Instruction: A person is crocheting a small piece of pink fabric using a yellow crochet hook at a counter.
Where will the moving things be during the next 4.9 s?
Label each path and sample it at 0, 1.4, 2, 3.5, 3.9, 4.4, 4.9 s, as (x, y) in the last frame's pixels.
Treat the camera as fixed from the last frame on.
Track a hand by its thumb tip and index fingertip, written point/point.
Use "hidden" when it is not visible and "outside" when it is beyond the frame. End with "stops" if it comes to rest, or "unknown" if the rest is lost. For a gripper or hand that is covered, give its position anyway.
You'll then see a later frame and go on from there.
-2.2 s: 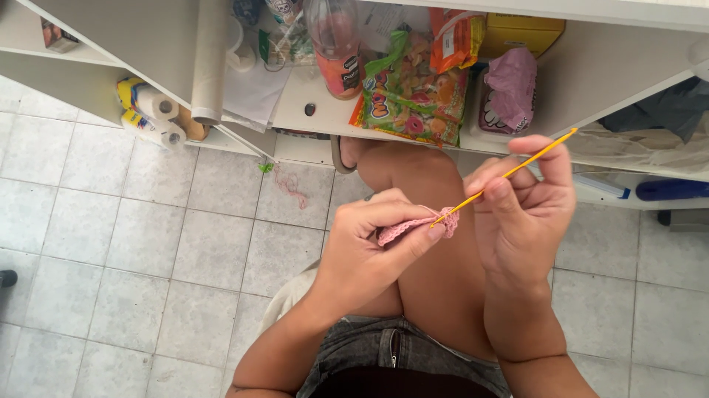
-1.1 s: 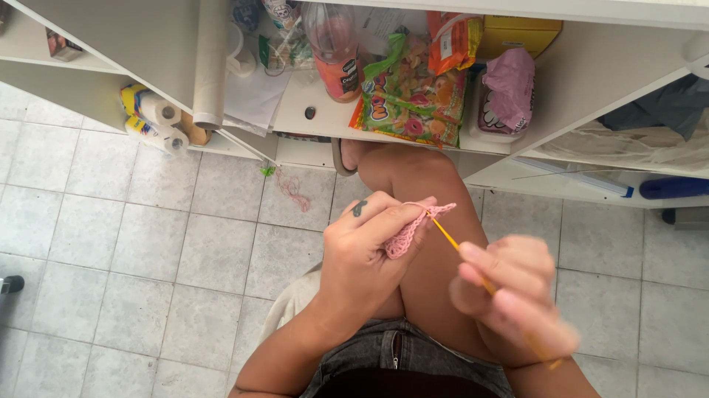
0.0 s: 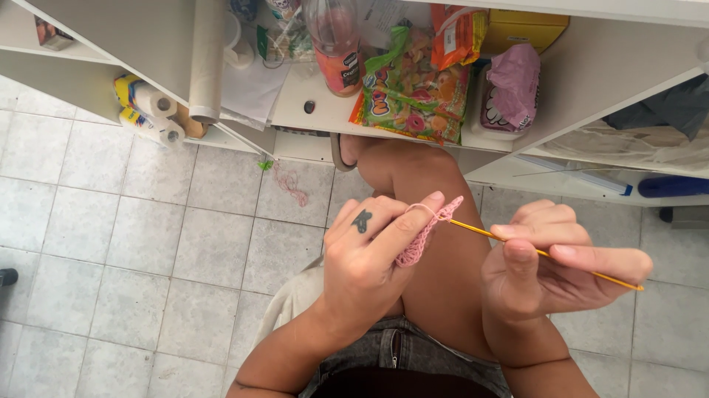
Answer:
yellow crochet hook: (543, 253) (574, 222) (500, 310) (510, 287) (497, 237) (533, 226) (517, 225)
pink crochet piece: (422, 234) (427, 242) (428, 241) (425, 238) (419, 246) (414, 263) (408, 266)
left hand: (426, 210)/(436, 197) (453, 240)/(463, 222) (430, 226)/(449, 209) (437, 216)/(438, 200) (446, 236)/(451, 217) (445, 263)/(443, 271) (437, 270)/(437, 278)
right hand: (518, 240)/(571, 256) (555, 223)/(610, 207) (482, 290)/(523, 330) (493, 278)/(545, 308) (486, 239)/(520, 234) (528, 229)/(551, 217) (521, 224)/(536, 215)

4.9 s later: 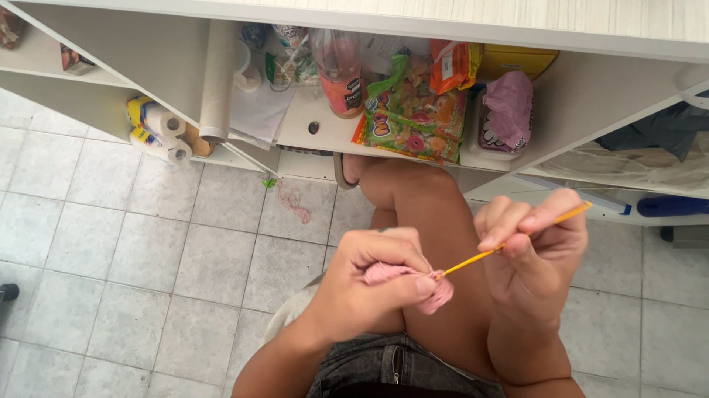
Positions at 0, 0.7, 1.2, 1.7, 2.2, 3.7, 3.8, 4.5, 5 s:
yellow crochet hook: (512, 241) (447, 261) (514, 247) (480, 235) (453, 276) (454, 277) (453, 253) (506, 237) (479, 261)
pink crochet piece: (410, 279) (415, 272) (405, 288) (404, 276) (415, 261) (415, 255) (416, 252) (421, 255) (418, 264)
left hand: (437, 283)/(437, 291) (445, 250)/(443, 241) (432, 294)/(433, 292) (427, 270)/(434, 266) (430, 249)/(441, 232) (420, 238)/(427, 229) (429, 246)/(429, 241) (438, 240)/(440, 225) (431, 252)/(432, 229)
right hand: (515, 240)/(529, 231) (452, 278)/(482, 286) (514, 250)/(529, 238) (483, 231)/(497, 226) (443, 277)/(467, 289) (442, 275)/(474, 295) (468, 263)/(506, 271) (514, 237)/(536, 232) (482, 264)/(512, 263)

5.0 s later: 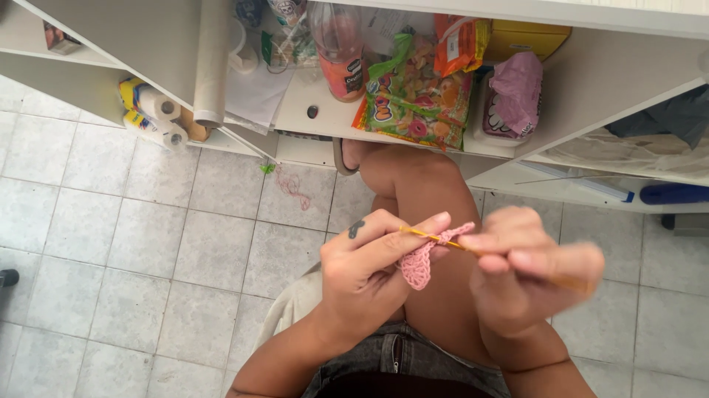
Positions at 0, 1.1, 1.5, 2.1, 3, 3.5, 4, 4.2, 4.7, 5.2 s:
yellow crochet hook: (487, 255) (505, 225) (456, 260) (517, 231) (469, 251) (523, 222) (525, 321) (527, 310) (467, 267) (544, 250)
pink crochet piece: (422, 258) (421, 264) (424, 255) (415, 283) (419, 253) (420, 250) (424, 254) stops
left hand: (436, 245)/(438, 221) (446, 248)/(447, 232) (423, 233)/(434, 222) (424, 277)/(423, 280) (439, 251)/(439, 238) (443, 257)/(443, 234) (425, 238)/(439, 219) (421, 238)/(435, 222) (413, 242)/(436, 240) (441, 256)/(450, 236)
right hand: (491, 259)/(523, 258) (512, 222)/(527, 217) (446, 273)/(479, 286) (525, 232)/(540, 222) (470, 263)/(492, 257) (531, 219)/(557, 211) (518, 311)/(533, 315) (525, 306)/(561, 323) (486, 285)/(524, 307) (543, 247)/(575, 242)

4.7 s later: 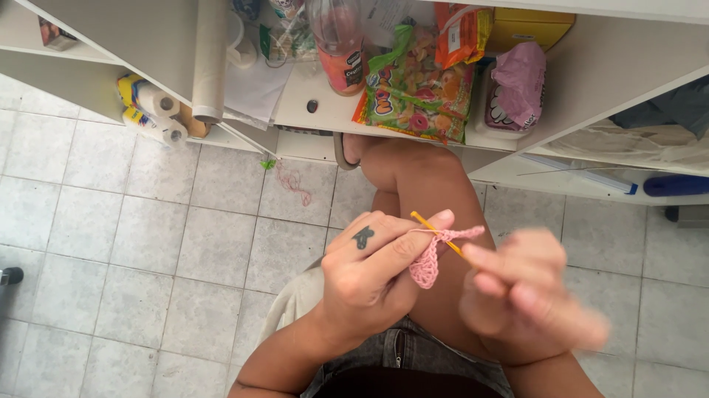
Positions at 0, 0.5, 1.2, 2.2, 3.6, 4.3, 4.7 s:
yellow crochet hook: (471, 262) (551, 244) (501, 296) (530, 243) (509, 230) (464, 236) (471, 221)
pink crochet piece: (431, 255) (430, 251) (433, 250) (418, 293) (414, 299) (442, 245) (437, 243)
left hand: (416, 237)/(439, 235) (444, 251)/(454, 231) (428, 229)/(441, 214) (428, 283)/(425, 295) (424, 297)/(428, 293) (437, 248)/(449, 255) (424, 258)/(433, 239)
right hand: (491, 280)/(530, 303) (549, 241)/(582, 236) (499, 301)/(516, 300) (539, 246)/(556, 231) (522, 225)/(528, 217) (461, 244)/(491, 241) (465, 225)/(495, 214)

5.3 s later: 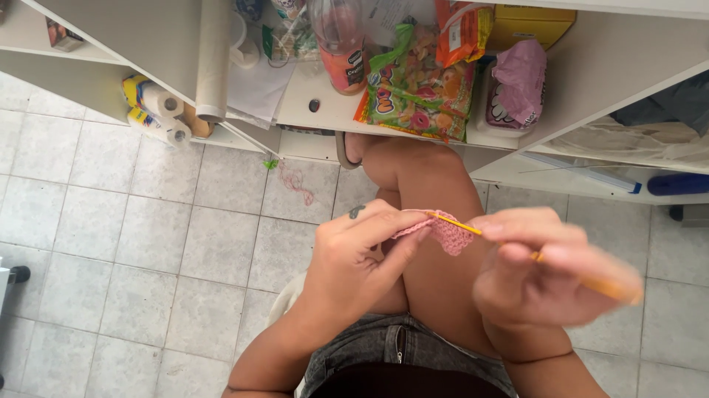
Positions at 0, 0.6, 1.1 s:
yellow crochet hook: (532, 254) (490, 197) (529, 215)
pink crochet piece: (441, 232) (435, 237) (428, 224)
left hand: (424, 230)/(431, 216) (424, 240)/(435, 234) (420, 225)/(425, 224)
right hand: (519, 250)/(564, 259) (507, 188)/(513, 186) (535, 214)/(558, 211)

